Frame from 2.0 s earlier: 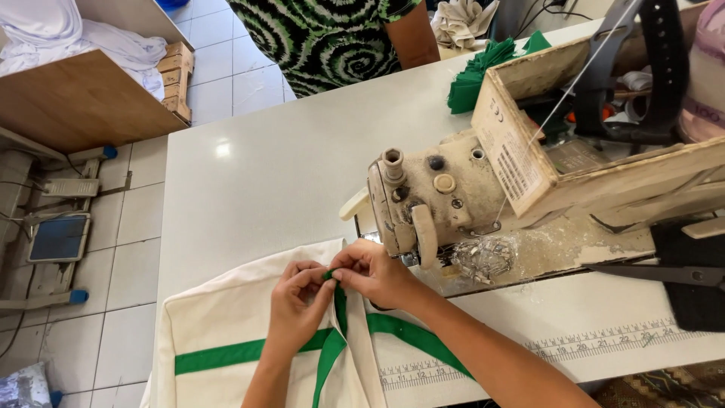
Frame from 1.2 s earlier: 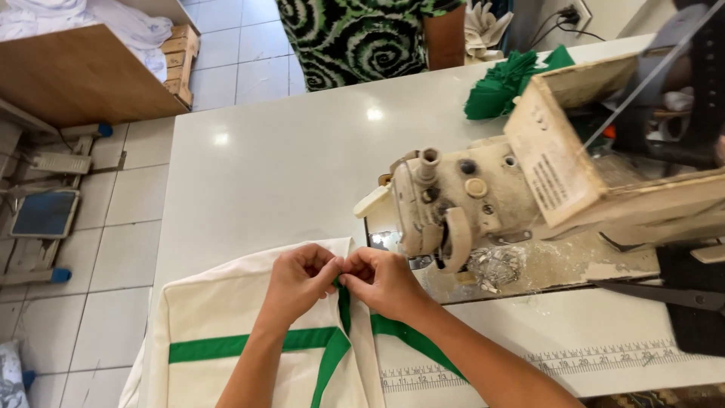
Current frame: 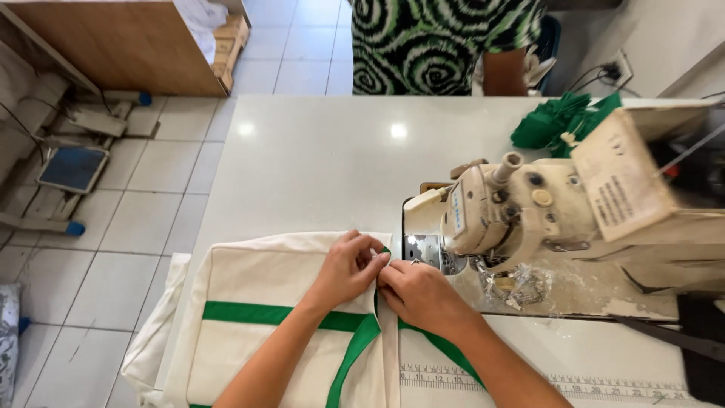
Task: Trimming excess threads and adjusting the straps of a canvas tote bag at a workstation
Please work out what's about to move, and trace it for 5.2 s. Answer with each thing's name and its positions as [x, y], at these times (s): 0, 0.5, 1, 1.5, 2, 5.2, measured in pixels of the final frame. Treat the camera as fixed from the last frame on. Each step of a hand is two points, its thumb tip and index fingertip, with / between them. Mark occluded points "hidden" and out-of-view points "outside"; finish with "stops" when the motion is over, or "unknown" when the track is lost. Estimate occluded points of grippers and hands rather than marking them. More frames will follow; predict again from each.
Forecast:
cream canvas tote bag with green straps: [294, 323] [271, 362] [276, 362] [270, 370] [244, 379] outside
left hand: [384, 255]/[378, 257] [361, 280]/[358, 274] [369, 271]/[364, 269] [345, 257]/[340, 258] [334, 305]/[312, 298] unknown
right hand: [382, 288]/[386, 287] [367, 296]/[372, 293] [380, 297]/[380, 295] [375, 331]/[375, 335] [425, 375]/[423, 342] [430, 391]/[420, 391]

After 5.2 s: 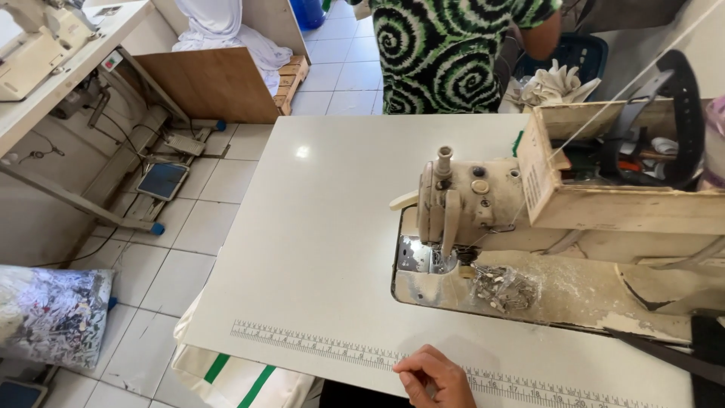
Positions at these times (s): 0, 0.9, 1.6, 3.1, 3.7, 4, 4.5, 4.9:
cream canvas tote bag with green straps: hidden [247, 268] [246, 252] [255, 311] [258, 316] [258, 324] [274, 322] [243, 324]
right hand: [401, 371]/[394, 371] [403, 365]/[394, 366] [402, 364]/[395, 363] [379, 380]/[374, 345] [431, 401]/[425, 389] [421, 387]/[422, 379] [424, 381]/[429, 377] [378, 396]/[386, 400]

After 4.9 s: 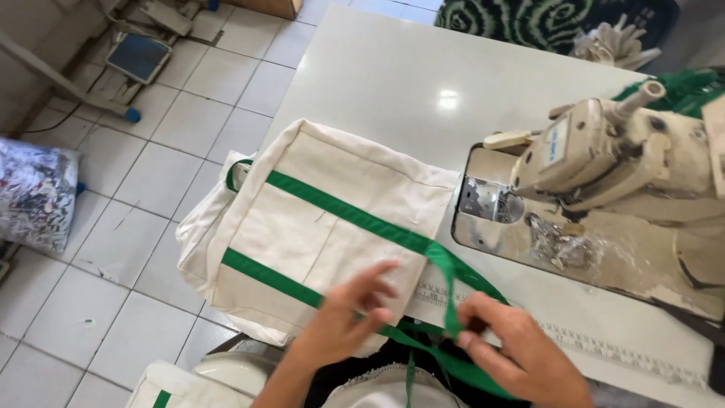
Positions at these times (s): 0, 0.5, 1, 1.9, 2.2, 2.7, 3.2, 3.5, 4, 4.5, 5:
cream canvas tote bag with green straps: [323, 238] [334, 233] [337, 230] [201, 274] [373, 222] [354, 234] [351, 238] [351, 238] [351, 238] [353, 240] [334, 248]
left hand: [376, 301]/[387, 266] [327, 224]/[334, 216] [288, 184]/[284, 168] [203, 107]/[225, 87] [395, 195]/[391, 155] [363, 202]/[365, 183] [181, 164]/[182, 168] [387, 192]/[411, 175] [279, 134]/[277, 128] [392, 267]/[390, 261] [346, 189]/[356, 168]
right hand: [460, 328]/[465, 332] [424, 273]/[425, 258] [415, 276]/[414, 248] [381, 360]/[378, 352] [434, 356]/[436, 356] [459, 314]/[463, 274] [444, 299]/[448, 265] [436, 302]/[439, 271] [438, 303]/[437, 277] [435, 298]/[446, 277] [427, 203]/[439, 182]

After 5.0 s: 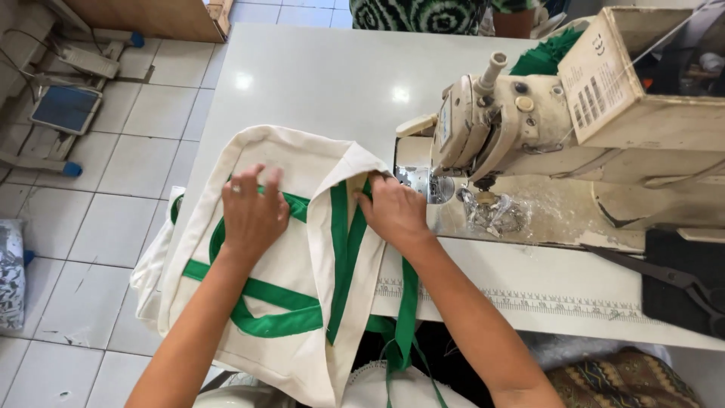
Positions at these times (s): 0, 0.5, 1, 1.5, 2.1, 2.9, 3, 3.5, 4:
cream canvas tote bag with green straps: [278, 261] [276, 235] [263, 233] [283, 238] [290, 235] [265, 216] [263, 213] [267, 223] [276, 215]
small metal zipper slider: hidden hidden hidden hidden hidden [522, 212] [527, 209] [445, 192] [367, 176]
left hand: [282, 201]/[285, 179] [371, 249]/[349, 243] [349, 213]/[345, 201] [364, 186]/[362, 183] [365, 178]/[358, 187] [328, 149]/[316, 164] [325, 147]/[318, 156] [357, 178]/[357, 173] [357, 173]/[356, 171]
right hand: [362, 199]/[371, 176] [364, 189]/[372, 188] [347, 198]/[358, 201] [374, 177]/[374, 177] [432, 242]/[429, 231] [526, 218]/[527, 213] [535, 216]/[534, 212] [362, 202]/[356, 195] [375, 171]/[374, 166]

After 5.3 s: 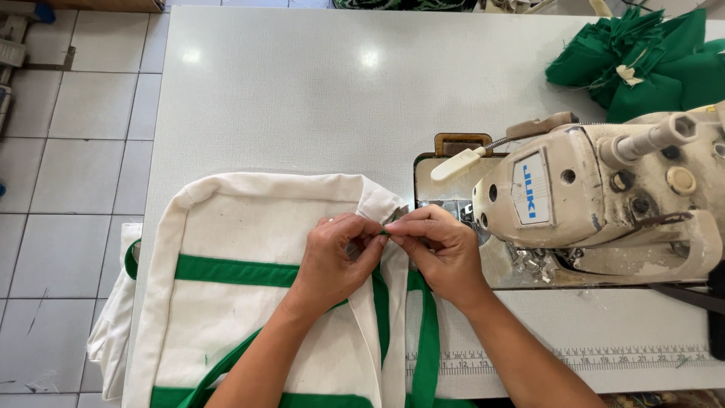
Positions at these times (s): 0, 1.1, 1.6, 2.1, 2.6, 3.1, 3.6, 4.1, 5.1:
cream canvas tote bag with green straps: [270, 300] [274, 300] [277, 299] [282, 298] [285, 297] [287, 297] [286, 296] [285, 297] [295, 294]
small metal zipper slider: [384, 230] [387, 230] [386, 237] [385, 246] [388, 254] [389, 250] stops
left hand: [383, 238]/[384, 237] [382, 232]/[385, 218] [383, 237]/[387, 219] [384, 243]/[395, 233] [388, 251]/[401, 242] [385, 247]/[396, 238] [386, 248]/[401, 238] [386, 243]/[396, 227] [390, 241]/[400, 230]
right hand: [395, 233]/[392, 226] [393, 238]/[393, 227] [392, 241]/[390, 239] [392, 248]/[392, 247] [393, 257]/[398, 258] [394, 250]/[395, 252] [394, 250]/[397, 253] [398, 238]/[397, 240] [397, 242]/[397, 248]

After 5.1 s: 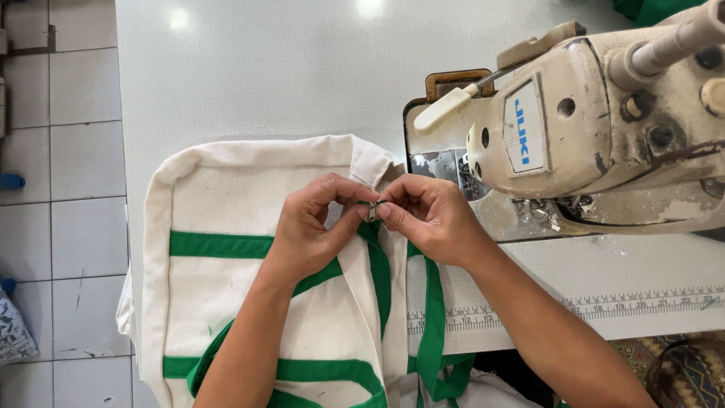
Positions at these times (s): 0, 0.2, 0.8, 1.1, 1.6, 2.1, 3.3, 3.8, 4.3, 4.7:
left hand: [368, 207]/[378, 194] [370, 210]/[381, 197] [368, 211]/[381, 200] [370, 206]/[377, 191] [368, 208]/[378, 197] [369, 206]/[374, 194] [367, 205]/[375, 195] [366, 207]/[375, 194] [367, 205]/[373, 179] [370, 206]/[370, 172]
right hand: [379, 207]/[380, 213] [379, 211]/[382, 217] [382, 211]/[383, 217] [382, 201]/[381, 206] [378, 205]/[380, 211] [378, 205]/[380, 206] [381, 205]/[377, 208] [378, 204]/[378, 204] [379, 206]/[381, 197] [380, 203]/[378, 180]

